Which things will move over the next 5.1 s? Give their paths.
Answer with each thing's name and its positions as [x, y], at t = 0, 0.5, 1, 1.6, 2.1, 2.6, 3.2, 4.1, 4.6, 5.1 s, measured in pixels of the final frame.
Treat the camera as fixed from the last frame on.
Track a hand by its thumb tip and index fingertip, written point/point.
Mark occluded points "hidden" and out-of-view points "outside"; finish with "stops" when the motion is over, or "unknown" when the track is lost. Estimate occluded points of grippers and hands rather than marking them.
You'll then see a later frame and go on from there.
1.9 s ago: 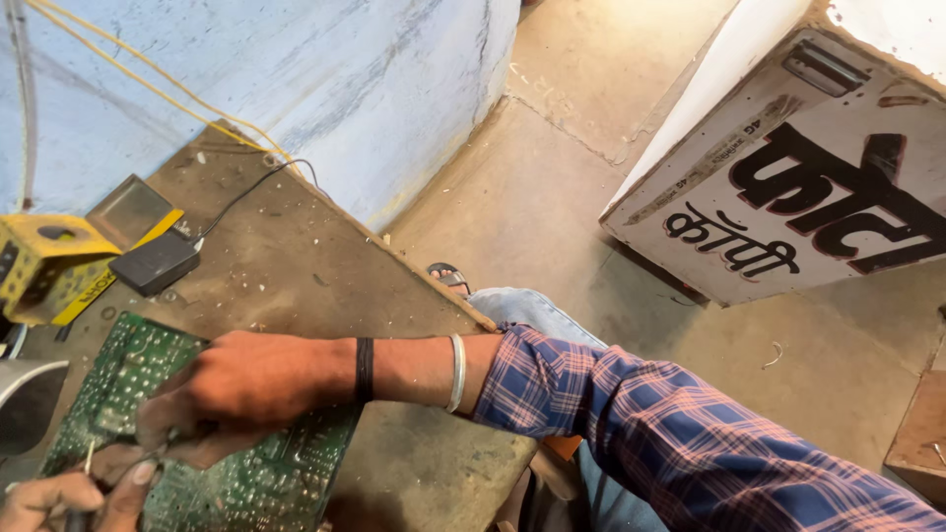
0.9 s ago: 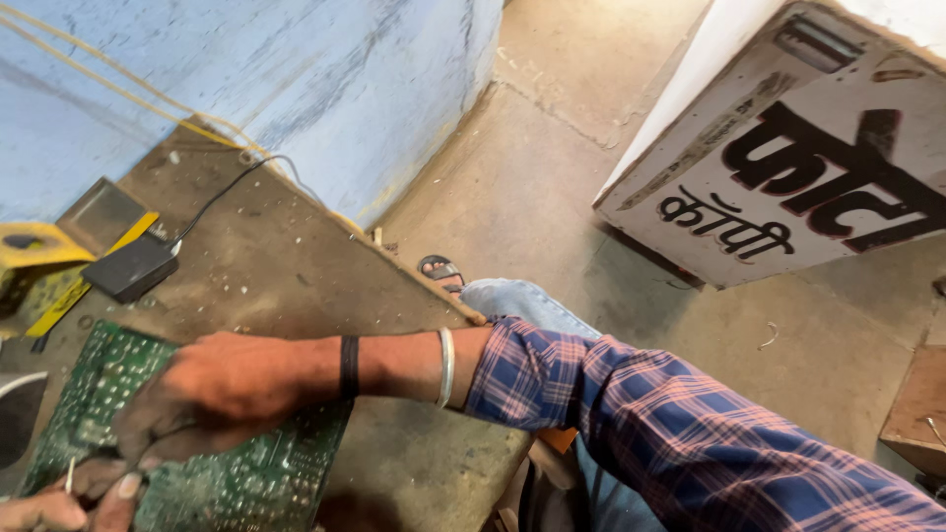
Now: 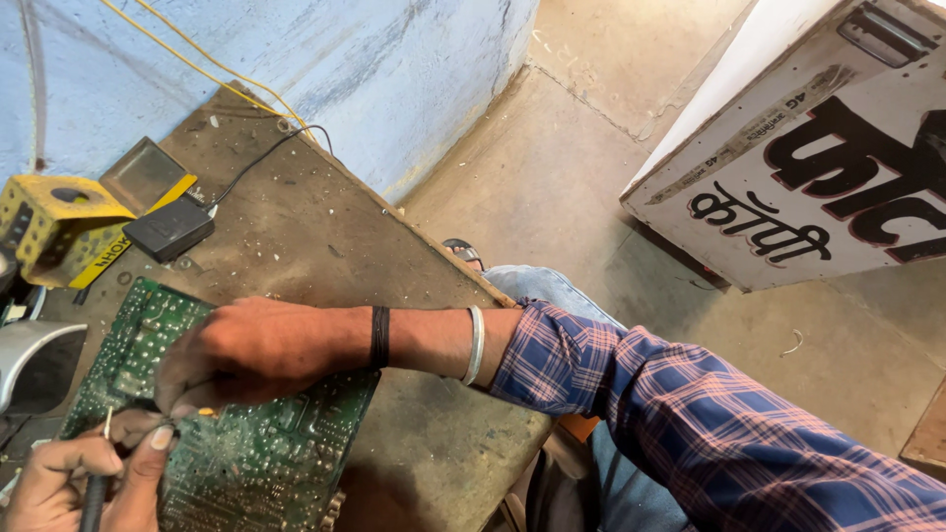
black multimeter probe: [96, 489] [99, 502] [102, 496] [103, 499] [133, 531] outside outside outside outside outside
small orange component with wire lead: [205, 411] [207, 413] [200, 415] [203, 414] [205, 412] [208, 375] [211, 339] hidden hidden hidden
left hand: [148, 435]/[120, 464] [159, 431]/[129, 456] [160, 424]/[136, 450] [171, 429]/[135, 444] [184, 440]/[140, 464] [170, 459]/[130, 497] [69, 512]/[101, 498] [97, 480]/[83, 442] [124, 478]/[123, 431] [94, 498]/[80, 442]
right hand: [190, 414]/[162, 411] [190, 412]/[170, 407] [185, 417]/[176, 407] [176, 421]/[162, 399] [187, 393]/[149, 388] [227, 254]/[239, 284] [203, 330]/[189, 328] [211, 333]/[208, 332] [224, 315]/[221, 317] [231, 334]/[225, 338]

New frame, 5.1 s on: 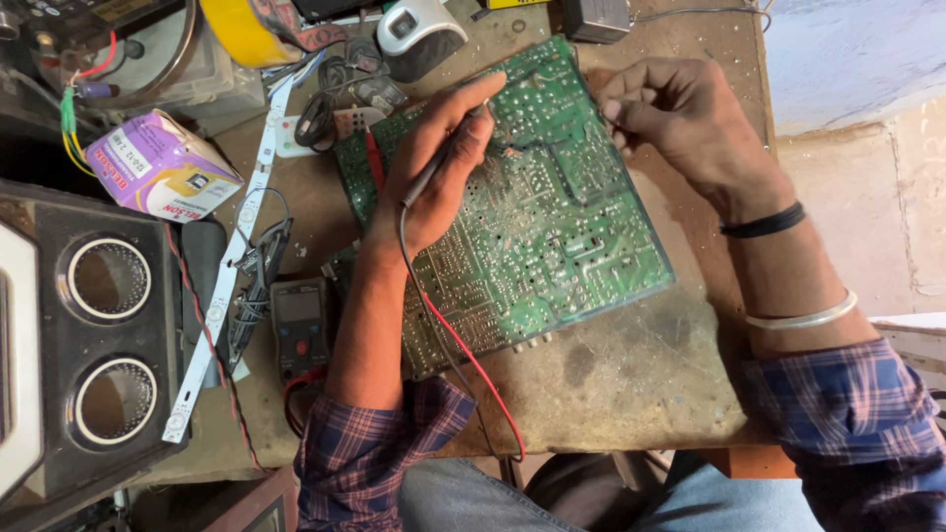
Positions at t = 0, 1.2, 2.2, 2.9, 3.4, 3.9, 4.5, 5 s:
small orange component with wire lead: hidden hidden [647, 116] [643, 110] [659, 76] hidden hidden hidden
left hand: [486, 122]/[496, 75] [498, 138]/[501, 160] stops
right hand: [613, 111]/[607, 109] [595, 111]/[599, 112] [601, 106]/[601, 104] [603, 106]/[609, 101] [619, 73]/[635, 69] [616, 76]/[615, 83] [597, 102]/[600, 91] [594, 110]/[599, 103]

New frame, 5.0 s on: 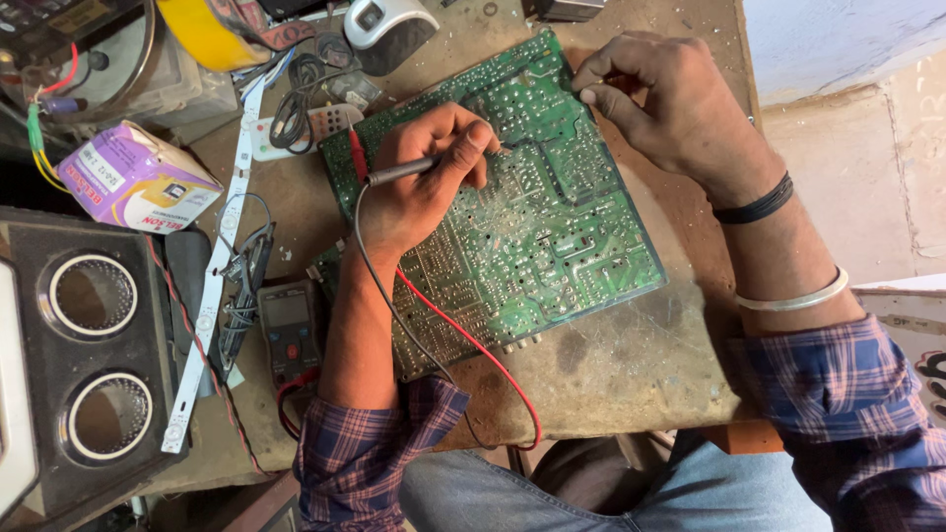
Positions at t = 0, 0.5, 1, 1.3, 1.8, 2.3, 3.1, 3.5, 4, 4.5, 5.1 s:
black multimeter probe: [412, 167] [413, 165] [413, 167] [414, 166] [438, 150] [443, 173] [448, 192] [445, 193] [433, 146] stops
small orange component with wire lead: hidden [621, 78] [619, 85] [632, 85] [638, 63] [525, 126] [515, 166] [517, 161] [591, 67] [616, 72] [623, 90]
left hand: [487, 129]/[489, 148] [487, 129]/[491, 150] [484, 130]/[491, 150] [484, 131]/[488, 150] [478, 127]/[478, 76] [507, 162]/[497, 121] [505, 170]/[496, 156] [505, 162]/[498, 152] [472, 117]/[465, 61] [476, 119]/[475, 66] [480, 125]/[479, 73]
right hand: [582, 94]/[587, 86] [588, 89]/[589, 82] [584, 93]/[590, 86] [585, 91]/[592, 81] [591, 61]/[594, 53] [537, 131]/[536, 109] [526, 171]/[527, 154] [530, 164]/[529, 147] [592, 67]/[586, 64] [583, 75]/[578, 74] [581, 83]/[582, 79]

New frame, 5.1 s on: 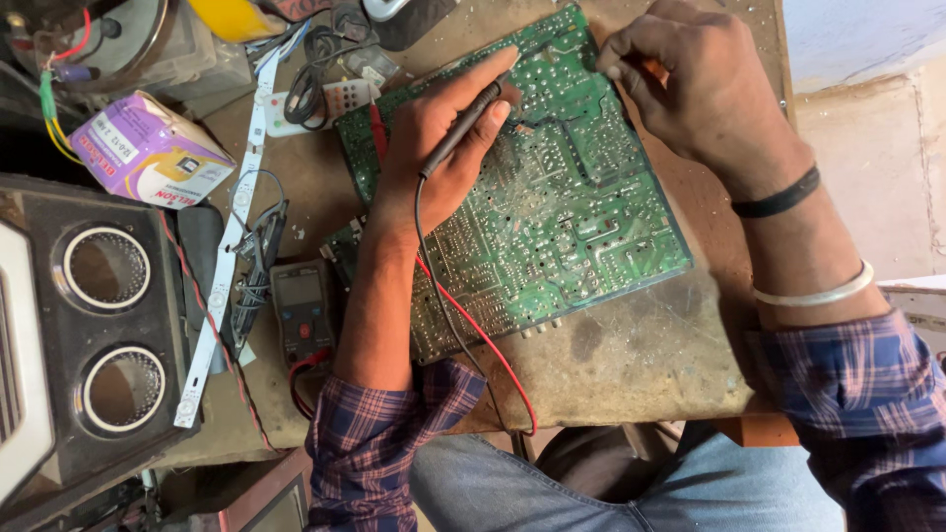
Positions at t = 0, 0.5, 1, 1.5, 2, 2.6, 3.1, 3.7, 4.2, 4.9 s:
small orange component with wire lead: [655, 69] [654, 65] [654, 58] [652, 64] [653, 67] [655, 70] [653, 66] [650, 68] [643, 60] [635, 51]
right hand: [611, 62]/[613, 58] [615, 63]/[612, 62] [613, 58]/[611, 52] [615, 60]/[615, 60] [615, 65]/[615, 61] [615, 63]/[615, 64] [609, 68]/[610, 61] [609, 63]/[607, 63] [599, 59]/[601, 60] [616, 43]/[625, 41]

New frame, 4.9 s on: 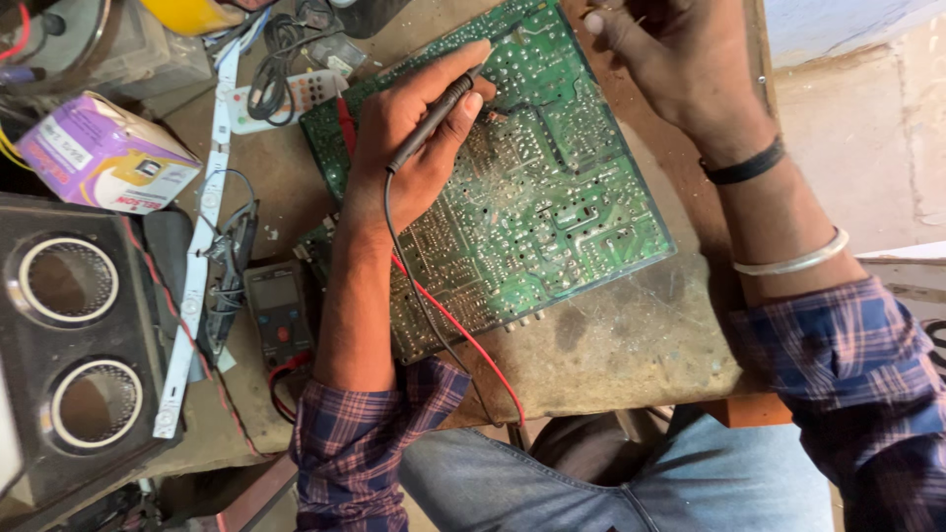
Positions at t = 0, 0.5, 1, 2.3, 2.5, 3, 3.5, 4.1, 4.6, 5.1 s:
small orange component with wire lead: [618, 27] [612, 21] [575, 36] [595, 49] [595, 47] [654, 31] [648, 32] [653, 30] [649, 29] [636, 36]
left hand: [476, 95]/[479, 46] [481, 95]/[485, 45] [482, 97]/[486, 50] [495, 94]/[500, 45] [494, 93]/[497, 46] [491, 94]/[496, 46] [490, 92]/[497, 45] [488, 91]/[491, 44] stops
right hand: [599, 19]/[607, 17] [590, 37]/[585, 34] [586, 32]/[587, 34] [600, 47]/[599, 43] [599, 41]/[600, 38] [603, 32]/[606, 38] [604, 38]/[603, 42] [605, 41]/[604, 32] [603, 36]/[599, 37] [595, 46]/[593, 47]

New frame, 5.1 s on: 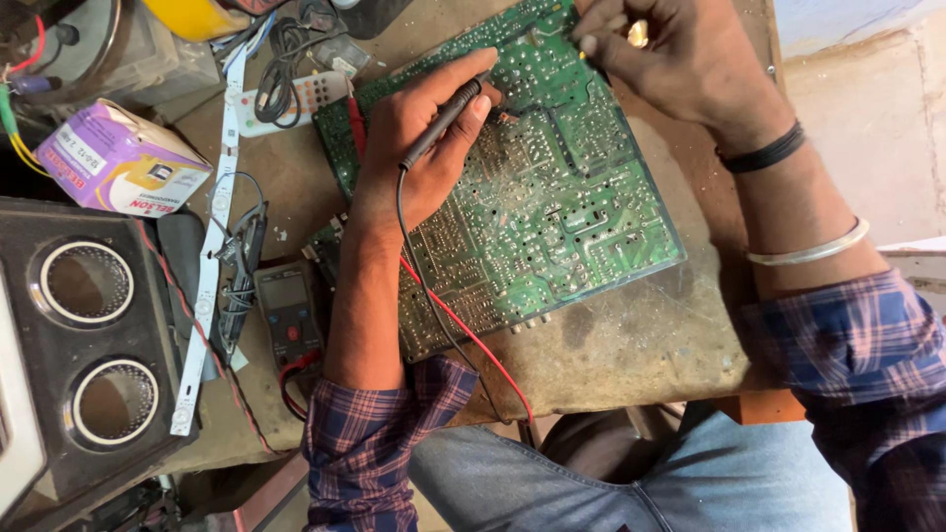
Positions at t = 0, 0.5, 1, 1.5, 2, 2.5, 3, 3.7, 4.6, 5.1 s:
right hand: [597, 45]/[595, 47] [594, 46]/[594, 46] [596, 49]/[594, 44] [595, 48]/[596, 43] [591, 53]/[596, 50] [605, 47]/[605, 42] [631, 30]/[613, 51] [596, 56]/[618, 83] [601, 44]/[603, 35] [596, 41]/[600, 39]

